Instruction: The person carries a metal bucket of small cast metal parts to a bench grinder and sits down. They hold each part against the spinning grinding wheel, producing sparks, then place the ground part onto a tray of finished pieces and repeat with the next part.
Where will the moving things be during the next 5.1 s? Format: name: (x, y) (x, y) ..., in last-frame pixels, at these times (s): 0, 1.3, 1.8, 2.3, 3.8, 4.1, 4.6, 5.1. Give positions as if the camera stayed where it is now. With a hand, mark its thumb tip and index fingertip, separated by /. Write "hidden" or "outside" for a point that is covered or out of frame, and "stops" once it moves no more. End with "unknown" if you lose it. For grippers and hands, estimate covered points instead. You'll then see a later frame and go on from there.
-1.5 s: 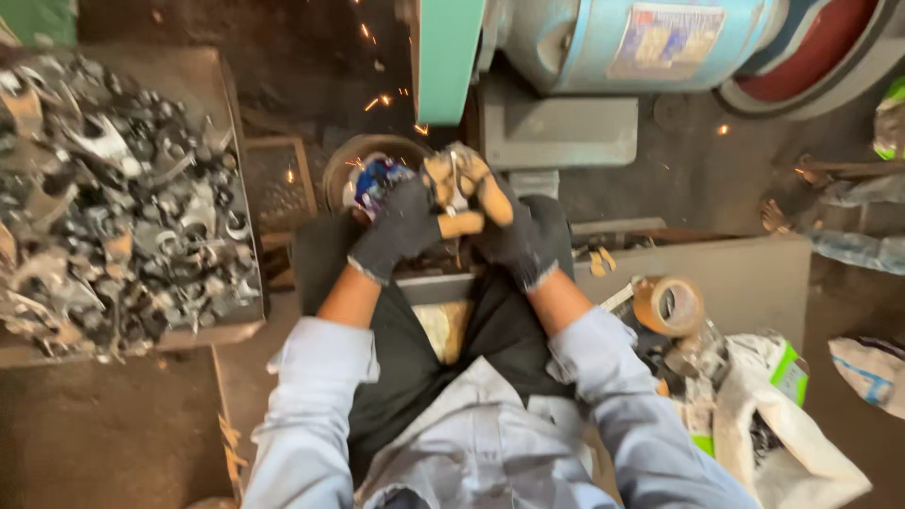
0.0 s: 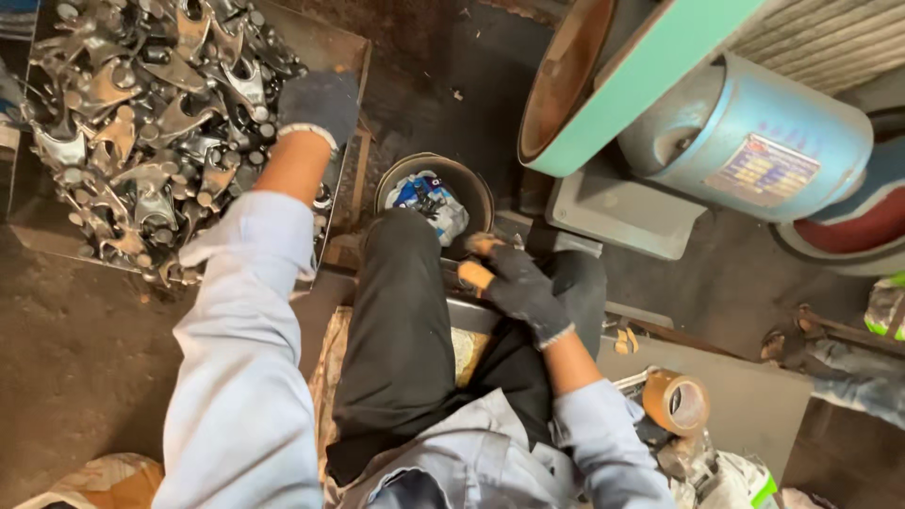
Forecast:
cast metal shift fork: hidden hidden (505, 166) (531, 175) (512, 191) (509, 167) (509, 173) (531, 175)
left hand: (344, 88)/(344, 85) (496, 243)/(477, 227) (496, 191)/(479, 178) (534, 179)/(531, 179) (504, 209)/(499, 194) (488, 188)/(489, 178) (503, 190)/(495, 178) (516, 192)/(524, 187)
right hand: (464, 270)/(467, 248) (478, 276)/(471, 247) (511, 164)/(490, 164) (546, 182)/(538, 183) (517, 195)/(509, 187) (513, 170)/(502, 168) (531, 168)/(508, 165) (518, 176)/(511, 176)

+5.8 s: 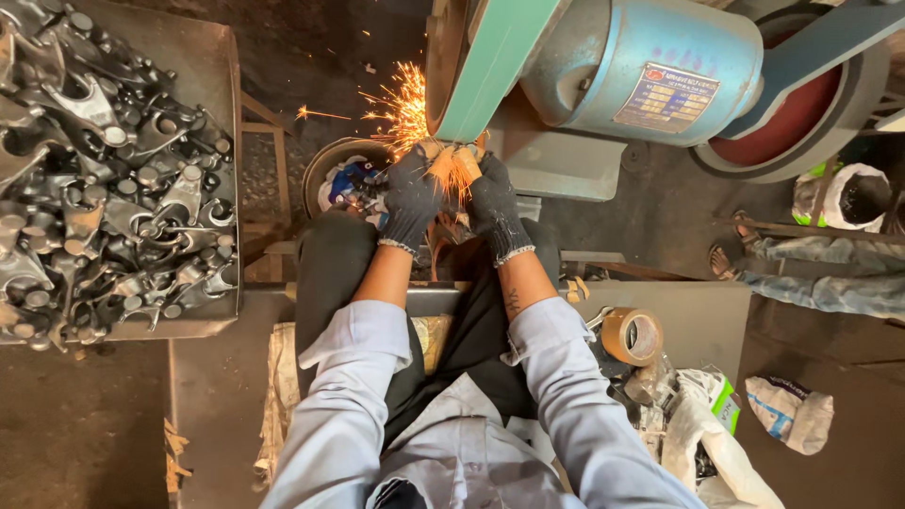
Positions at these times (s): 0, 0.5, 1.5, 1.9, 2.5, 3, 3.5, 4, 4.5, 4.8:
cast metal shift fork: (451, 147) (465, 152) (446, 169) (452, 202) (450, 161) (459, 199) (434, 141) (475, 140) hidden hidden
left hand: (442, 156)/(443, 142) (469, 166)/(469, 154) (450, 187)/(462, 172) (441, 234)/(427, 197) (469, 173)/(475, 171) (468, 234)/(469, 185) (431, 155)/(425, 145) (480, 155)/(489, 154) (176, 76)/(173, 57) (310, 164)/(302, 156)
right hand: (463, 150)/(451, 150) (490, 163)/(487, 150) (429, 204)/(433, 182) (446, 226)/(448, 198) (438, 214)/(439, 190) (465, 203)/(448, 185) (441, 147)/(439, 149) (487, 122)/(473, 121) (431, 227)/(429, 210) (399, 229)/(387, 210)

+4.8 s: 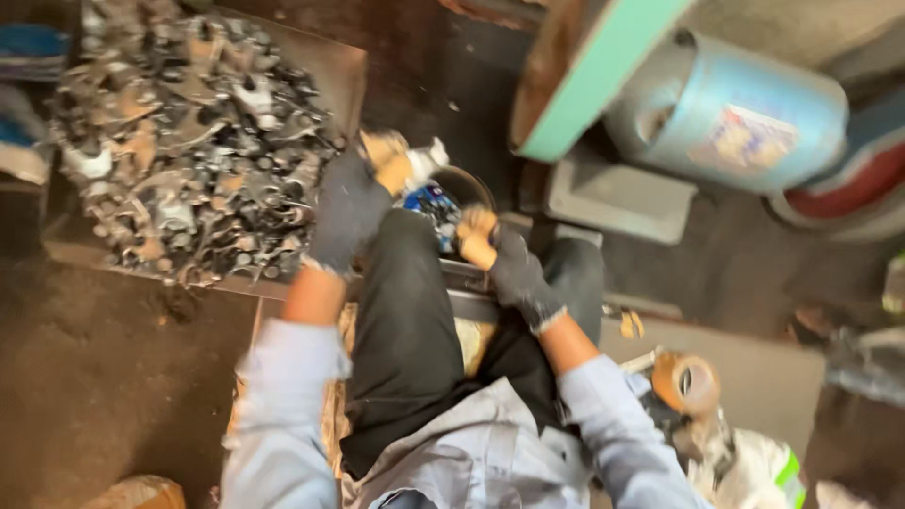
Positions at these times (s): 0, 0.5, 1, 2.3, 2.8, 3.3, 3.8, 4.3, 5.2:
cast metal shift fork: (421, 161) (508, 201) (522, 172) (523, 178) (515, 175) (534, 181) (520, 170) (539, 174) (531, 217)
left hand: (409, 169)/(401, 163) (502, 221)/(500, 215) (507, 178)/(511, 180) (510, 204)/(515, 189) (506, 198)/(501, 187) (520, 200)/(527, 205) (514, 175)/(517, 171) (537, 180)/(536, 171) (520, 245)/(532, 191)
right hand: (471, 239)/(463, 222) (531, 206)/(507, 200) (532, 177)/(522, 175) (529, 187)/(521, 180) (528, 175)/(513, 178) (523, 184)/(520, 185) (527, 176)/(517, 176) (549, 177)/(542, 173) (521, 240)/(543, 208)

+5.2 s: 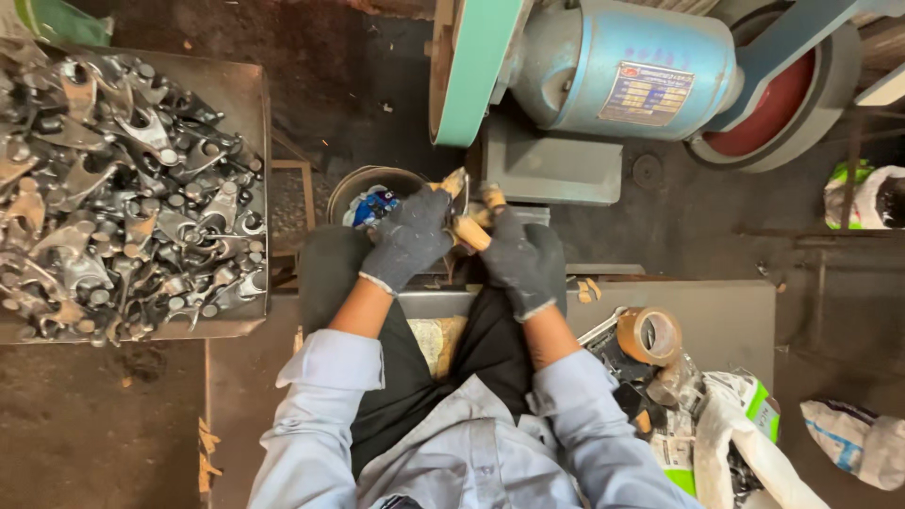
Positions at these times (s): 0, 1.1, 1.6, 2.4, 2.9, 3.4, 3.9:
cast metal shift fork: (465, 202) (465, 203) (464, 189) (457, 189) (439, 161) (475, 170) (482, 146)
left hand: (461, 232)/(461, 176) (463, 239)/(450, 184) (474, 221)/(482, 196) (467, 220)/(475, 187) (434, 178)/(431, 173) (481, 191)/(466, 182) (491, 159)/(492, 164)
right hand: (459, 227)/(476, 192) (456, 222)/(458, 190) (467, 227)/(456, 189) (462, 194)/(450, 175) (448, 173)/(444, 179) (496, 164)/(485, 169) (499, 128)/(485, 133)

